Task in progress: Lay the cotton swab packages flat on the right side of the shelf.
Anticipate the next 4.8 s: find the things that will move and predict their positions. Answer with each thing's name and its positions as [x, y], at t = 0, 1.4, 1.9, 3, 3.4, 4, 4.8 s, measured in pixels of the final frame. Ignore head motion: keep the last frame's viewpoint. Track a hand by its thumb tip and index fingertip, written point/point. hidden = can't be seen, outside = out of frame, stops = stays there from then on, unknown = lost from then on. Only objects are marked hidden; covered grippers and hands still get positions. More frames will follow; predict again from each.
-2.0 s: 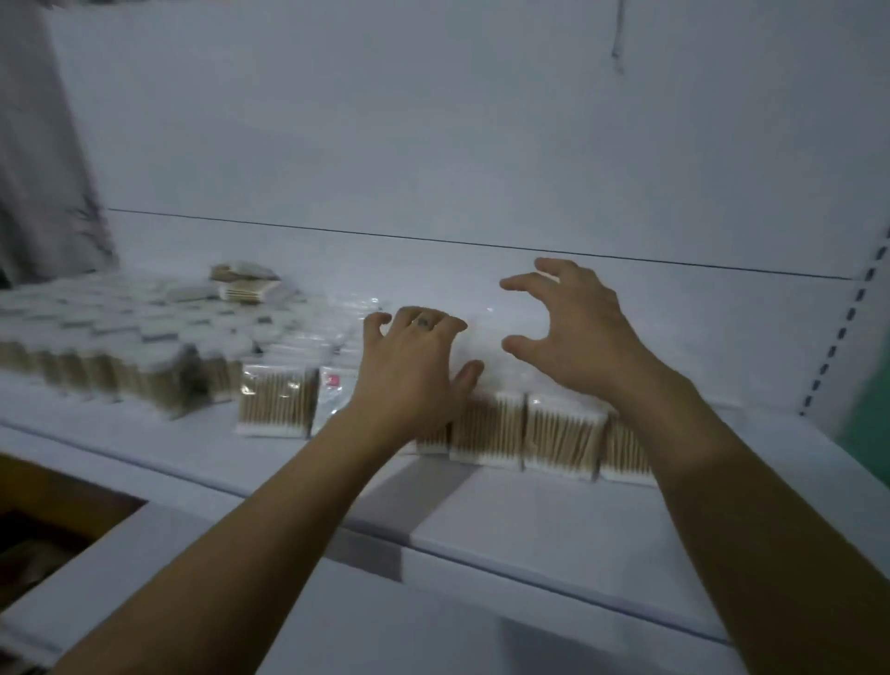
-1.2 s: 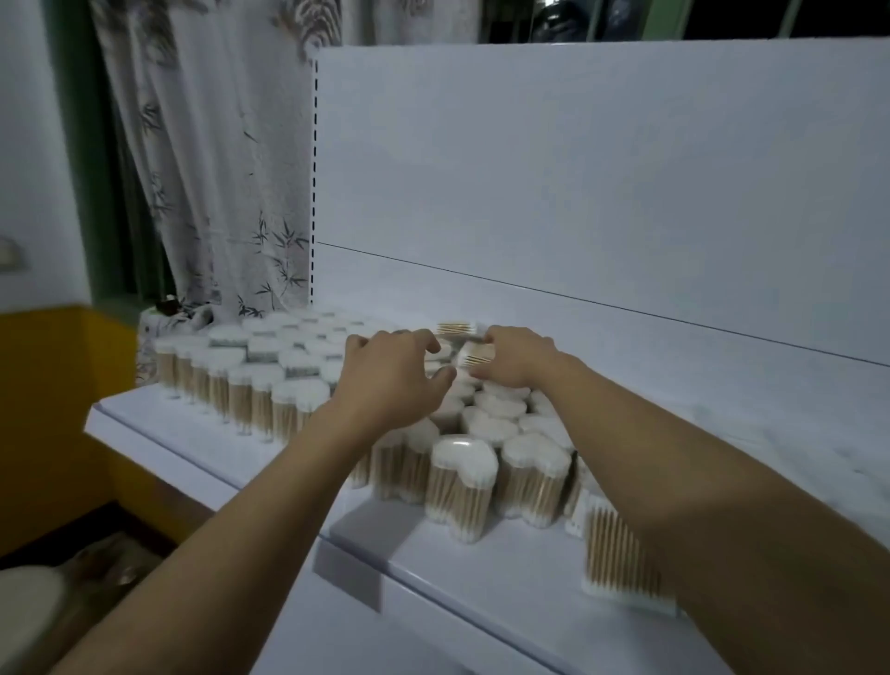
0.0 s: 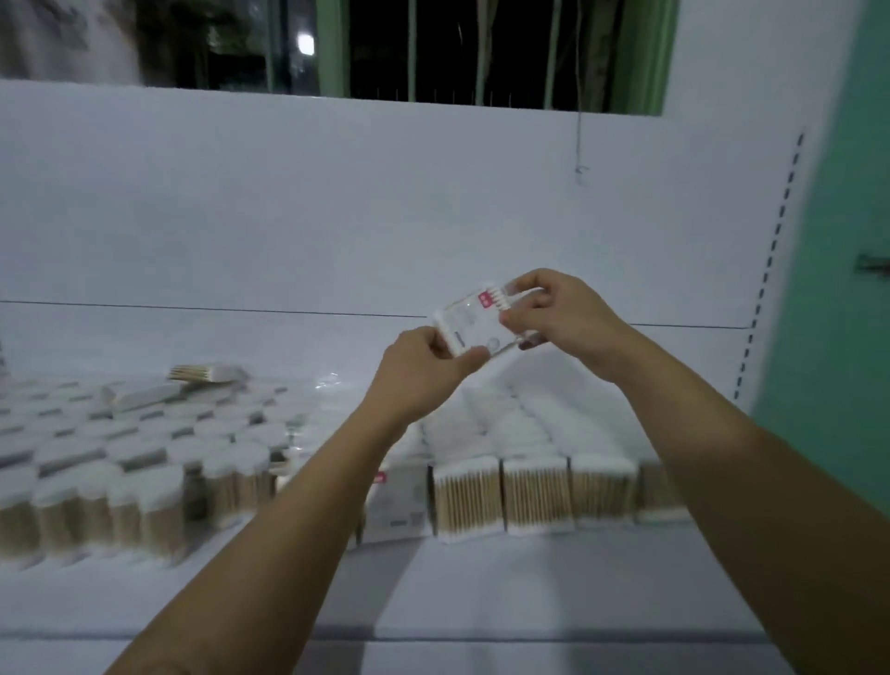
flat cotton swab packet: [480, 320] [774, 490] [795, 500] stops
flat cotton swab packet: [143, 395] [143, 395] [143, 395] [196, 395] [182, 350] [429, 345] [749, 478]
left hand: [488, 345]/[469, 347] [717, 519]/[701, 448] [531, 433]/[502, 387] [177, 404]/[137, 370] [169, 368]/[148, 310] [444, 387]/[417, 289] [727, 522]/[699, 455]
right hand: [500, 320]/[502, 298] [728, 496]/[721, 414] [538, 425]/[534, 355] [177, 410]/[191, 356] [181, 371]/[214, 334] [426, 349]/[423, 319] [774, 475]/[767, 446]

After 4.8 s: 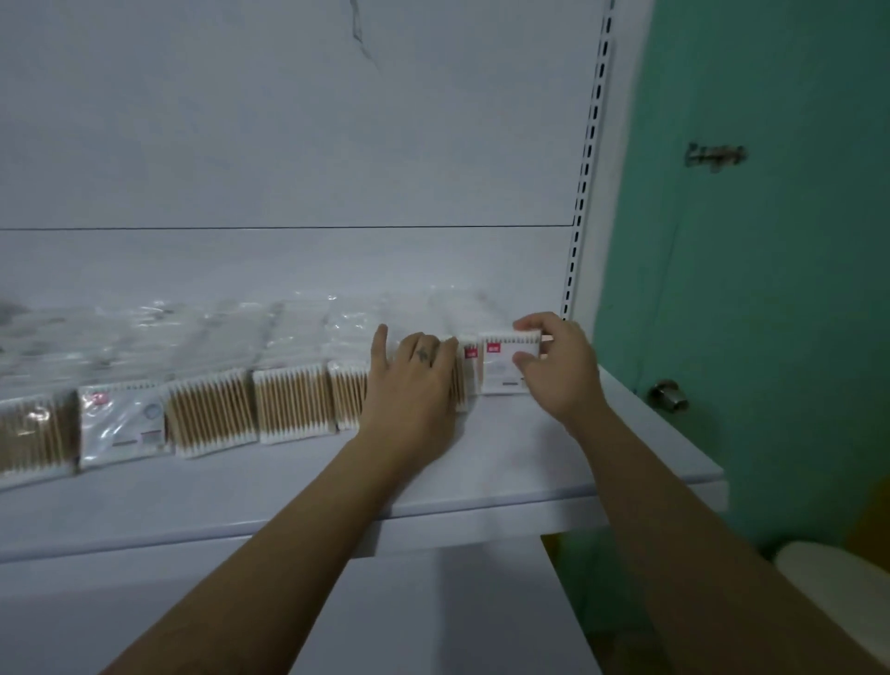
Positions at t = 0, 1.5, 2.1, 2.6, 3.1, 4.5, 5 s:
flat cotton swab packet: outside outside outside outside outside outside [48, 264]
left hand: [466, 403]/[452, 344] [305, 363]/[292, 314] [378, 375]/[358, 337] [313, 394]/[320, 332] [182, 355]/[169, 297] outside [40, 266]/[53, 253]
right hand: [520, 356]/[512, 328] [282, 328]/[266, 276] [363, 382]/[358, 309] [354, 385]/[338, 349] [210, 349]/[204, 279] outside [52, 291]/[77, 232]

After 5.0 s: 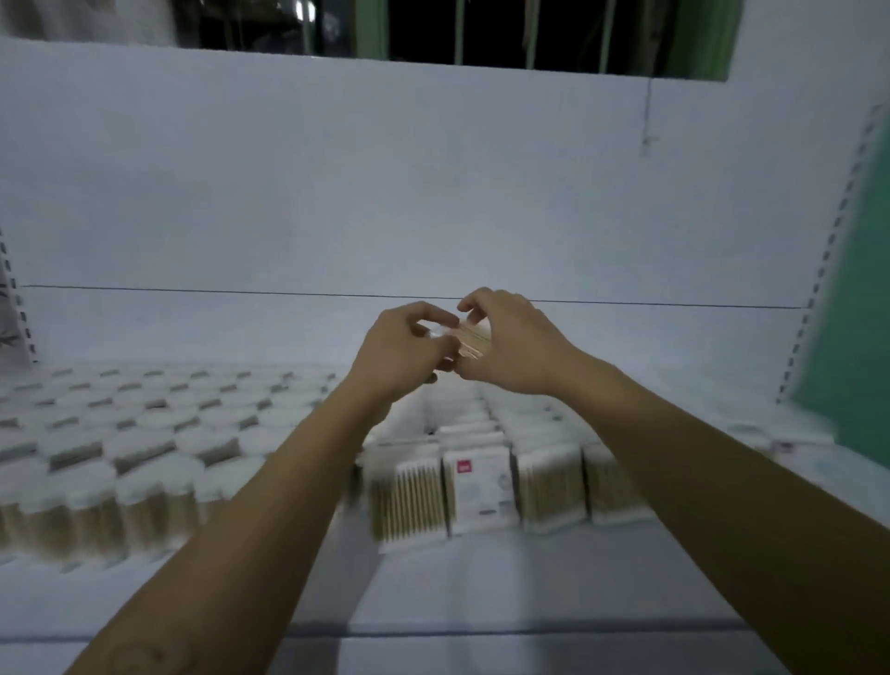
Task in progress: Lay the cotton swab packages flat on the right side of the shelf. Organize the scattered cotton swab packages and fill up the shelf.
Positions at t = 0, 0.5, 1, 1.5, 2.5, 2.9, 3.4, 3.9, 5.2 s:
flat cotton swab packet: [470, 341] [889, 420] outside outside outside hidden hidden hidden hidden
left hand: [454, 342]/[462, 330] [807, 419]/[783, 350] [823, 513]/[790, 440] [810, 520]/[770, 465] [646, 491]/[621, 428] [134, 608]/[100, 489] unknown
right hand: [450, 362]/[456, 308] [781, 424]/[780, 357] [852, 473]/[859, 430] [828, 491]/[843, 432] [703, 466]/[721, 372] [218, 580]/[245, 406] unknown

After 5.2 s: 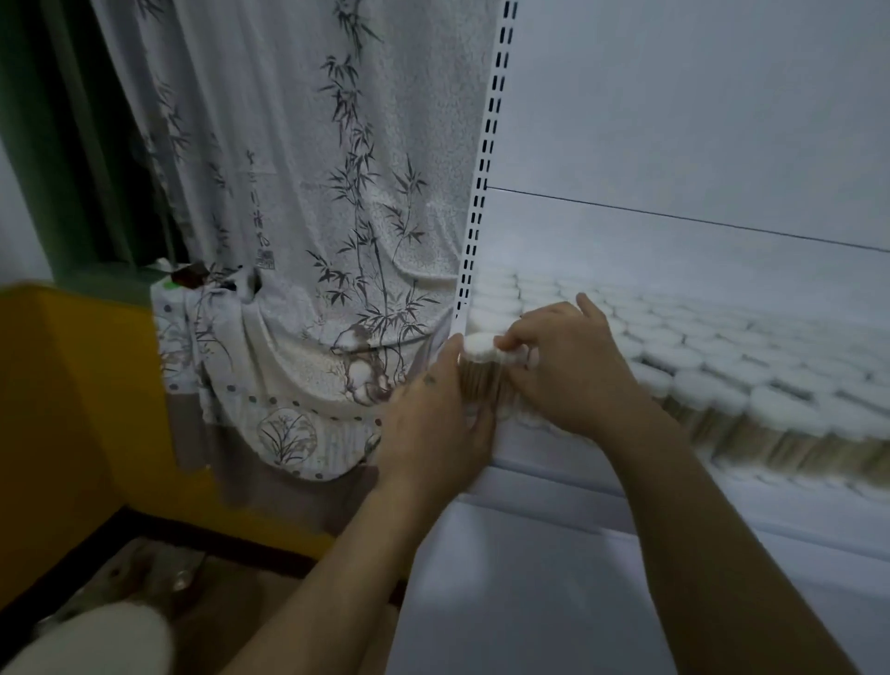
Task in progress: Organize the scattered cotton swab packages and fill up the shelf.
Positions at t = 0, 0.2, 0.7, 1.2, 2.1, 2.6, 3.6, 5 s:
heart-shaped cotton swab box: [480, 367] [481, 373] [460, 381] [468, 388] [496, 372] [495, 368] [482, 361] [482, 361]
heart-shaped cotton swab box: [523, 397] [523, 397] hidden hidden [541, 390] [544, 391] [538, 403] [556, 382]
left hand: [493, 389]/[464, 331] [491, 392]/[463, 337] [482, 389]/[450, 345] [476, 412]/[447, 334] [493, 379]/[479, 342] [495, 374]/[478, 326] [559, 423]/[523, 364] [527, 422]/[514, 374]
right hand: [502, 344]/[492, 333] [509, 358]/[497, 339] [473, 327]/[477, 289] [491, 386]/[470, 355] [558, 373]/[532, 349] [554, 375]/[535, 346] [539, 382]/[554, 374] [637, 344]/[613, 302]

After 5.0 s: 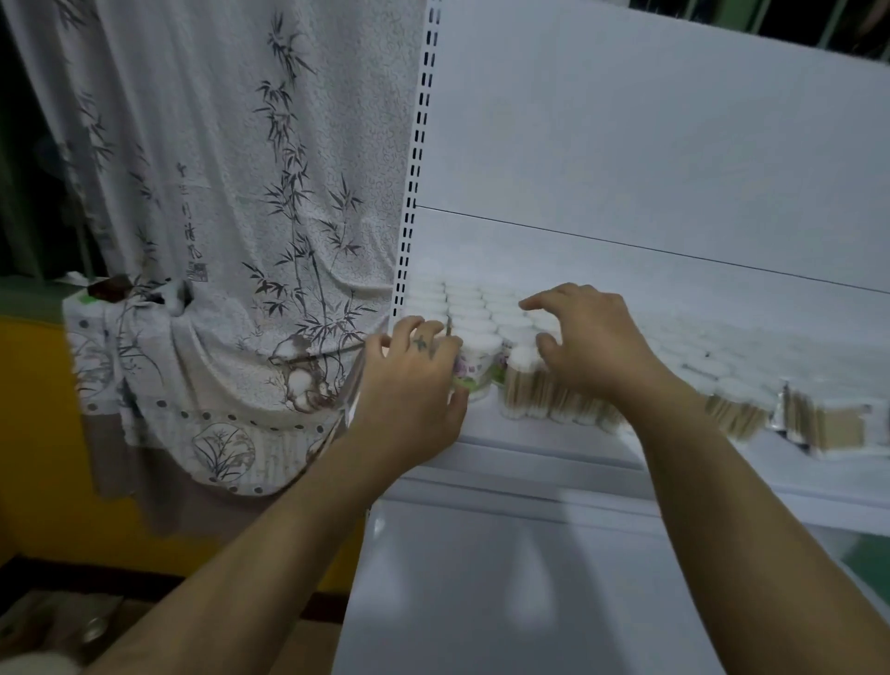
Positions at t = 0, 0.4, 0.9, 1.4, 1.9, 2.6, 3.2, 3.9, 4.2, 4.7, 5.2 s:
heart-shaped cotton swab box: [527, 381] [527, 381] [559, 395] [562, 410] [562, 404] [544, 380] hidden hidden hidden hidden [508, 370]
heart-shaped cotton swab box: [573, 404] [573, 404] [573, 404] [573, 404] [573, 404] [573, 404] [574, 392] [588, 406] [588, 405] [598, 393] [599, 387]
left hand: [455, 394]/[444, 357] [513, 401]/[515, 360] [559, 382]/[544, 360] [557, 397]/[557, 360] [557, 397]/[555, 364] [542, 365]/[541, 346] [551, 394]/[537, 366] [597, 402]/[592, 359] [614, 391]/[584, 368] [607, 376]/[599, 358] [601, 368]/[592, 351]
right hand: [536, 328]/[518, 296] [575, 355]/[546, 331] [573, 368]/[535, 359] [609, 354]/[563, 344] [570, 379]/[554, 365] [580, 366]/[557, 345] [555, 370]/[566, 347] [629, 390]/[609, 381] [650, 383]/[634, 361] [649, 382]/[637, 356] [635, 377]/[627, 355]

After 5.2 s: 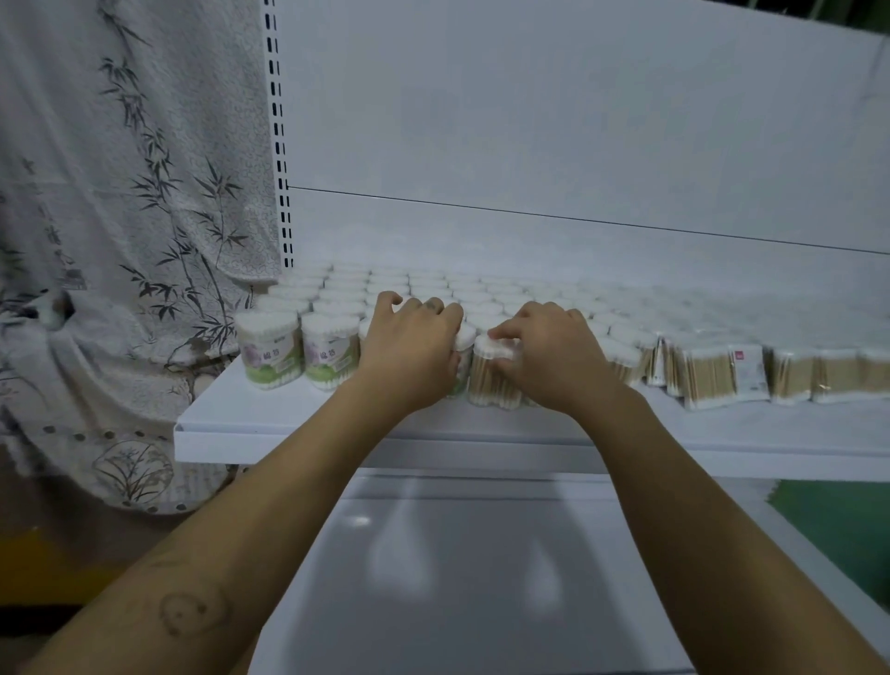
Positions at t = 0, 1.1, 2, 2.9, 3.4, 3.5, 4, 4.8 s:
heart-shaped cotton swab box: [460, 359] hidden hidden [439, 355] stops
heart-shaped cotton swab box: [496, 370] [514, 377] [521, 360] hidden hidden hidden hidden [524, 362]
heart-shaped cotton swab box: hidden [560, 390] [559, 367] [584, 384] [580, 368] [577, 367] [597, 360] hidden
heart-shaped cotton swab box: hidden hidden [607, 389] [607, 389] [623, 377] stops
left hand: [456, 339]/[448, 323] [506, 381]/[485, 342] [509, 362]/[500, 337] [575, 379]/[565, 340] [576, 361]/[553, 330] [570, 361]/[548, 334] [600, 357]/[587, 322] [642, 364]/[612, 339]
right hand: [488, 345]/[487, 323] [504, 351]/[531, 355] [535, 372]/[538, 326] [605, 366]/[575, 343] [611, 364]/[599, 334] [614, 370]/[600, 335] [659, 365]/[627, 330] [653, 366]/[634, 350]

